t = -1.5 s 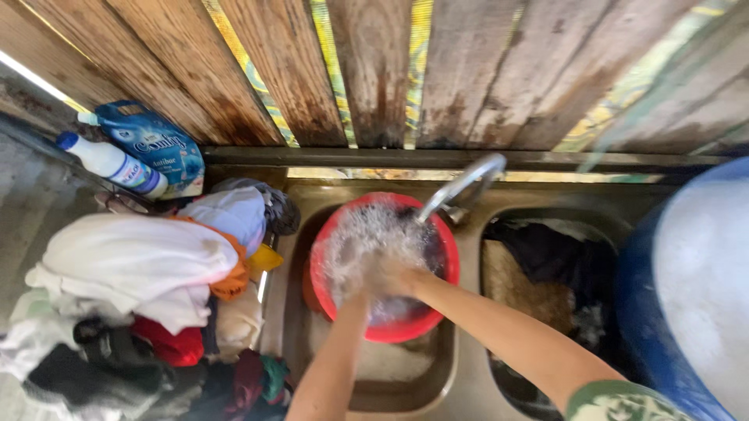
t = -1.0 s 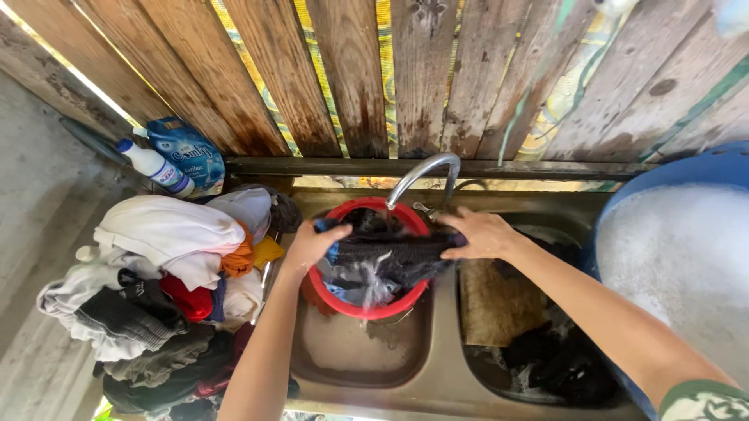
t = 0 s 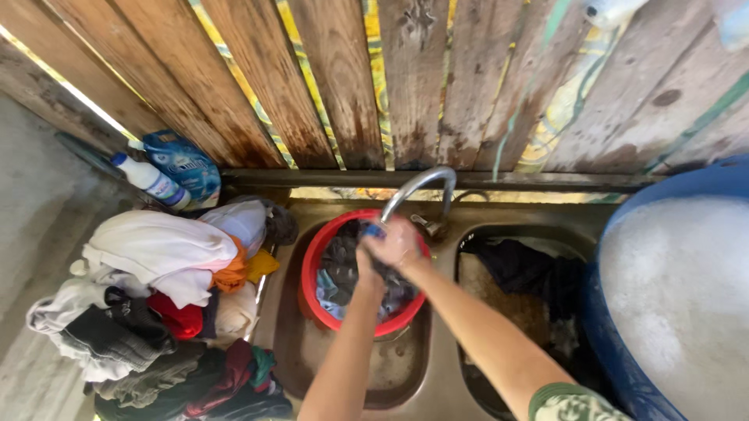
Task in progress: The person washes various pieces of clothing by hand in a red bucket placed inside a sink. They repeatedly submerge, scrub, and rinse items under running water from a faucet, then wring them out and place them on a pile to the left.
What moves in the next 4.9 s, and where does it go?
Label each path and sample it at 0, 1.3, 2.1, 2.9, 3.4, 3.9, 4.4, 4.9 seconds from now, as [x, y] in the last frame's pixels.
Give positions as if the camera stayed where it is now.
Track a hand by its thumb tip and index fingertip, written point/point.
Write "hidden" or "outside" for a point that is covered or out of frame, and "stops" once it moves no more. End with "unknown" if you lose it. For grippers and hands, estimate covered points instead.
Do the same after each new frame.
dark gray shorts with blue trim: [357, 255] [376, 260] [364, 247] [419, 224] [396, 256] [416, 254] [369, 252] [380, 247]
left hand: [364, 237]/[385, 236] [389, 289]/[381, 272] [416, 243]/[399, 234] [351, 217]/[343, 206] [363, 241]/[378, 231] [373, 231]/[396, 241] [362, 266]/[364, 240] [352, 263]/[352, 233]
right hand: [366, 241]/[372, 232] [383, 283]/[389, 282] [393, 263]/[400, 239] [523, 197]/[487, 193] [455, 227]/[420, 224] [450, 228]/[438, 223] [382, 204]/[361, 223] [420, 230]/[406, 231]

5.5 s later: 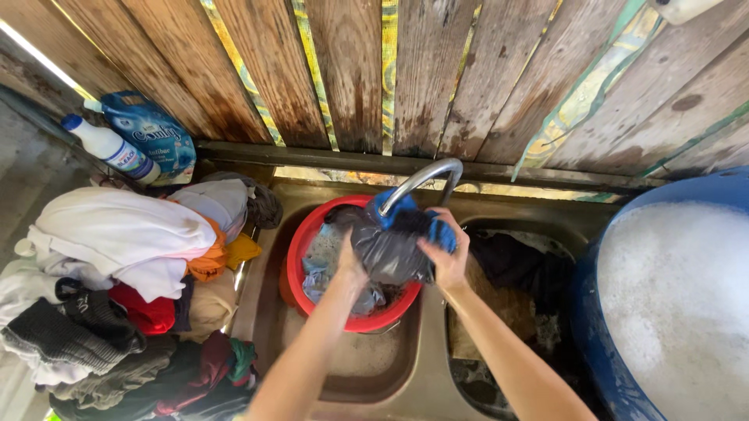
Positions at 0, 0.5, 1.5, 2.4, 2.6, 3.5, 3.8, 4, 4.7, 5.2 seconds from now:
dark gray shorts with blue trim: [396, 246] [371, 231] [386, 231] [338, 220] [209, 220] [75, 268] stops
light blue garment: [322, 275] [322, 275] [322, 275] [322, 275] [322, 275] [322, 275] [367, 274] [364, 264] [353, 250] [375, 227]
left hand: [359, 220]/[375, 223] [355, 230]/[346, 205] [359, 216]/[356, 205] [303, 231]/[273, 193] [212, 225]/[104, 189] [224, 252]/[217, 228] [372, 280]/[367, 262] [357, 276]/[349, 265] [352, 208]/[353, 202] [331, 202]/[339, 198]
right hand: [427, 239]/[436, 221] [403, 203]/[379, 214] [422, 215]/[413, 207] [397, 201]/[362, 202] [305, 182]/[256, 191] [306, 230]/[305, 218] [404, 264]/[396, 248] [391, 270]/[386, 248] [383, 240]/[375, 232] [420, 190]/[409, 185]

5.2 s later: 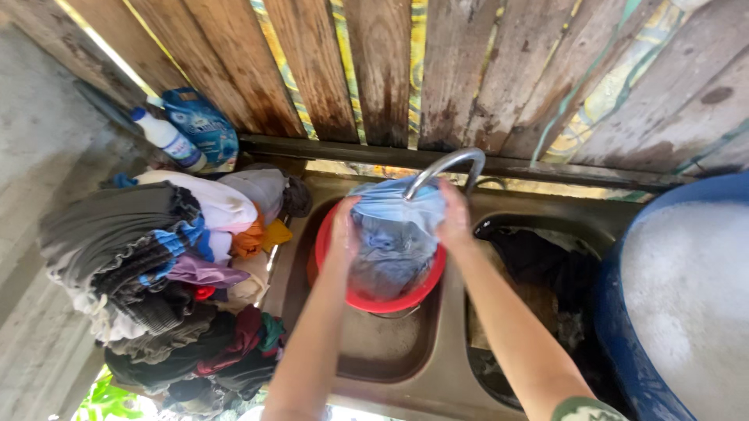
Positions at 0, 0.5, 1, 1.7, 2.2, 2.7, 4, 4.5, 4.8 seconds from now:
light blue garment: [396, 216] [398, 240] [391, 252] [389, 257] [398, 235] [406, 253] [398, 239] [405, 221] [398, 222]
left hand: [355, 199]/[363, 195] [385, 219]/[397, 225] [390, 274]/[369, 237] [391, 287]/[380, 274] [384, 235]/[386, 236] [393, 213]/[397, 218] [380, 252]/[375, 232] [384, 206]/[388, 203] [400, 214]/[397, 207]
right hand: [441, 189]/[430, 184] [397, 216]/[401, 213] [408, 260]/[418, 240] [397, 285]/[401, 266] [417, 207]/[414, 210] [397, 222]/[403, 206] [420, 192]/[407, 194] [409, 212]/[408, 208] [414, 203]/[390, 211]

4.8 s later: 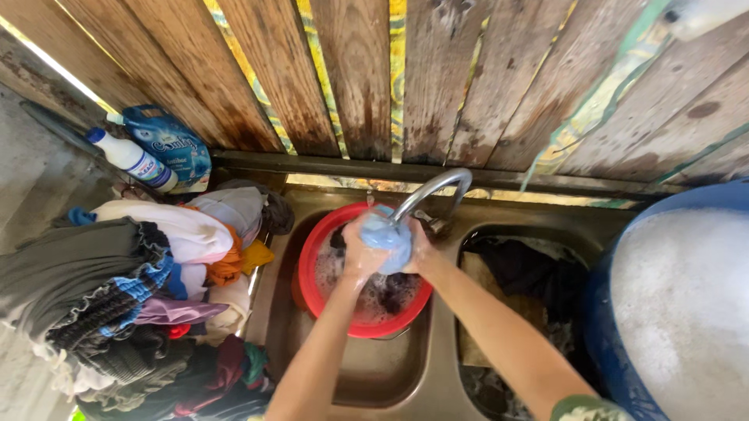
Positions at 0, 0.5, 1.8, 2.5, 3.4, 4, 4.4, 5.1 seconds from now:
light blue garment: [385, 237] [391, 223] [399, 238] [389, 242] [22, 231] [73, 252] stops
dark navy garment: [396, 290] [396, 290] [396, 290] [396, 290] [396, 290] [396, 290] [374, 249] [354, 292]
left hand: [387, 226]/[384, 219] [383, 205]/[369, 205] [407, 232]/[402, 213] [400, 232]/[389, 226] outside [333, 262]/[338, 247] [363, 298]/[365, 288] [356, 270]/[357, 256]
right hand: [402, 214]/[377, 222] [406, 216]/[411, 200] [413, 222]/[397, 218] [412, 223]/[397, 222] [80, 198]/[124, 200] [378, 261]/[385, 250] [389, 283]/[393, 276] [386, 286]/[380, 253]

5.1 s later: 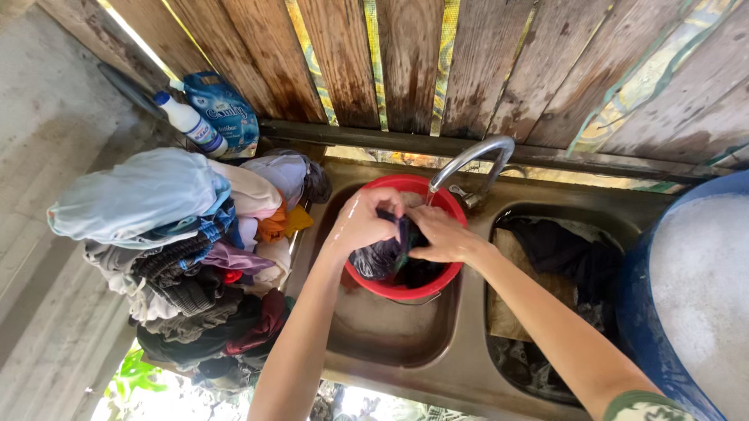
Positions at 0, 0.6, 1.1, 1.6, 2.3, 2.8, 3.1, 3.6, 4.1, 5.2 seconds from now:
dark navy garment: [389, 251] [409, 232] [400, 211] [398, 237] [395, 218] [421, 227] [407, 211] [401, 216] [426, 212] [475, 250]
left hand: [390, 232]/[391, 219] [377, 265]/[377, 237] [386, 252]/[382, 238] [386, 247]/[383, 243] [336, 162]/[350, 161] [373, 203]/[374, 193] [393, 265]/[395, 233] [382, 270]/[374, 251] [415, 244]/[407, 223] [362, 212]/[352, 215]
right hand: [415, 253]/[409, 223] [440, 239]/[444, 216] [414, 262]/[414, 239] [405, 255]/[403, 234] [407, 201]/[395, 197] [441, 202]/[444, 195] [432, 266]/[423, 243] [415, 258]/[415, 244] [419, 241]/[417, 238] [478, 190]/[474, 158]

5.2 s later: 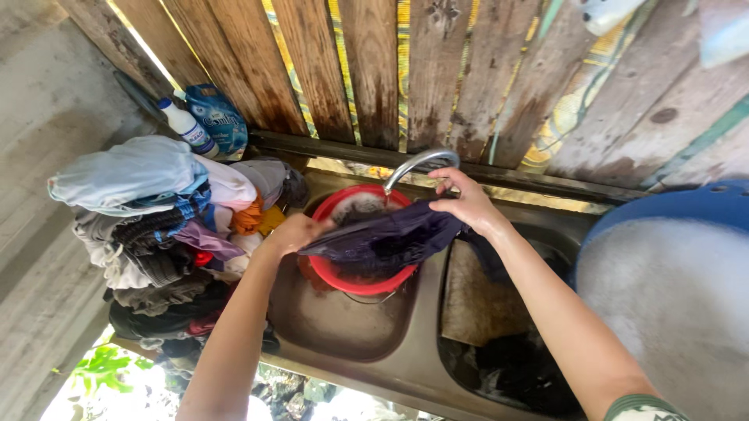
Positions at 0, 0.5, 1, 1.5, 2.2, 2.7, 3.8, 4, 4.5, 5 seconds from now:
dark navy garment: [386, 237] [382, 241] [379, 257] [372, 253] [371, 227] [380, 245] hidden hidden [363, 235] [400, 228]
left hand: [331, 223]/[324, 226] [367, 271]/[355, 262] [380, 278]/[369, 268] [369, 256]/[360, 242] [342, 180]/[344, 183] [375, 222]/[389, 231] [374, 278]/[368, 274] [370, 267]/[365, 265] [331, 190]/[328, 186] [377, 266]/[372, 216]
right hand: [430, 207]/[429, 179] [391, 285]/[380, 261] [387, 286]/[382, 273] [388, 274]/[386, 265] [416, 220]/[421, 200] [355, 247]/[357, 235] [388, 289]/[386, 278] [390, 283]/[384, 271] [421, 198]/[424, 186] [420, 198]/[414, 196]

